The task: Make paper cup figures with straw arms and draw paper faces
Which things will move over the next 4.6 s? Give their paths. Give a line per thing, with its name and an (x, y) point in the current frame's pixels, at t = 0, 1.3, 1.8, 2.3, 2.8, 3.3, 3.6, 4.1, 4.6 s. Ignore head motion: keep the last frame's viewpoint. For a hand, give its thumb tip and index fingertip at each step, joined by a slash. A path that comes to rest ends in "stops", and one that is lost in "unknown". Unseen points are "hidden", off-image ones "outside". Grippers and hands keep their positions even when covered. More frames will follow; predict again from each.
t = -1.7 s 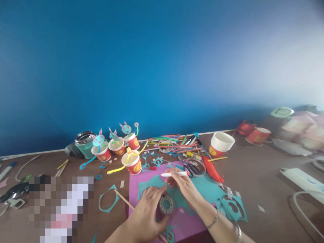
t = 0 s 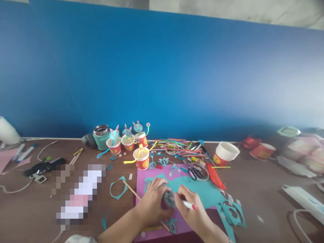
white marker with red end: (188, 204) hidden (174, 215) (185, 200) (186, 181) (189, 181) stops
clear tape roll: (169, 200) (170, 199) (165, 197) (167, 197) (169, 199) (179, 199) stops
left hand: (168, 209)/(171, 193) (172, 214)/(171, 188) (167, 205)/(170, 193) (172, 213)/(171, 192) (173, 215)/(171, 192) (186, 211)/(180, 192) (186, 212)/(180, 194) (183, 211)/(181, 194) (183, 209)/(181, 193)

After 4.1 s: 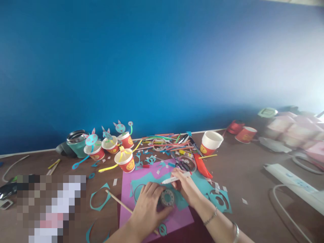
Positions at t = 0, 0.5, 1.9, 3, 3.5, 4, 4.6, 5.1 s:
white marker with red end: (175, 178) (175, 179) (176, 179) (181, 178) (184, 203) (181, 199) (167, 181) (177, 213)
right hand: (171, 172)/(175, 179) (171, 172)/(175, 179) (172, 171)/(177, 180) (174, 175)/(177, 181) (172, 196)/(178, 204) (171, 194)/(176, 202) (169, 190)/(170, 193) (173, 204)/(168, 207)

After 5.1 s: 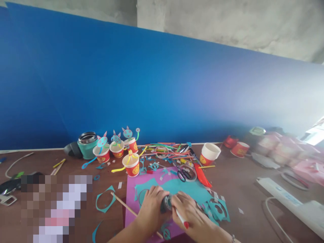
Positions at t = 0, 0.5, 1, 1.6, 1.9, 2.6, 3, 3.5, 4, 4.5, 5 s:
white marker with red end: (181, 217) (184, 193) (181, 186) (184, 185) (180, 185) (176, 194) (177, 193) (175, 193) stops
clear tape roll: (168, 202) (170, 202) (157, 187) (148, 180) (147, 180) (146, 180) stops
large teal paper sheet: (175, 187) (175, 187) (175, 187) (175, 187) (175, 187) (161, 187) stops
left hand: (170, 210)/(171, 197) (172, 213)/(171, 197) (160, 189)/(159, 182) (150, 180)/(151, 179) (149, 181)/(148, 177) (148, 180)/(146, 178) (146, 179)/(143, 178) stops
right hand: (177, 208)/(172, 211) (176, 193)/(179, 198) (181, 180)/(183, 187) (180, 178)/(181, 184) (178, 178)/(179, 184) (168, 187)/(162, 194) (173, 180)/(165, 190) (165, 190)/(172, 197) (167, 191)/(174, 196) (166, 193)/(172, 197) (166, 191)/(172, 197)

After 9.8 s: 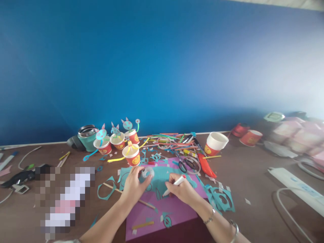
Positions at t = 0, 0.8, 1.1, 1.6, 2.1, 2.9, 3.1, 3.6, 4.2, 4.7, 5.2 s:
right hand: (166, 184)/(172, 188) (167, 178)/(172, 185) (167, 177)/(172, 184) (170, 180)/(174, 184) (171, 182)/(174, 186) (168, 179)/(175, 185) (165, 185)/(171, 188) (164, 188)/(170, 190) (164, 188)/(170, 190) (163, 185)/(169, 189) (164, 184)/(170, 188)

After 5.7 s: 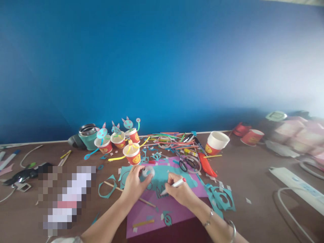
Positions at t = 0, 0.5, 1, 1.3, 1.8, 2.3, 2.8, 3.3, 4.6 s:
white marker with red end: (173, 186) (173, 185) (177, 183) (176, 184) (175, 184) (175, 182) (176, 181) (176, 182) (179, 175)
right hand: (167, 185)/(172, 187) (165, 184)/(170, 187) (170, 182)/(175, 185) (170, 183)/(174, 185) (168, 183)/(173, 186) (169, 180)/(174, 184) (168, 179)/(174, 184) (170, 181)/(175, 184) (171, 170)/(176, 176)

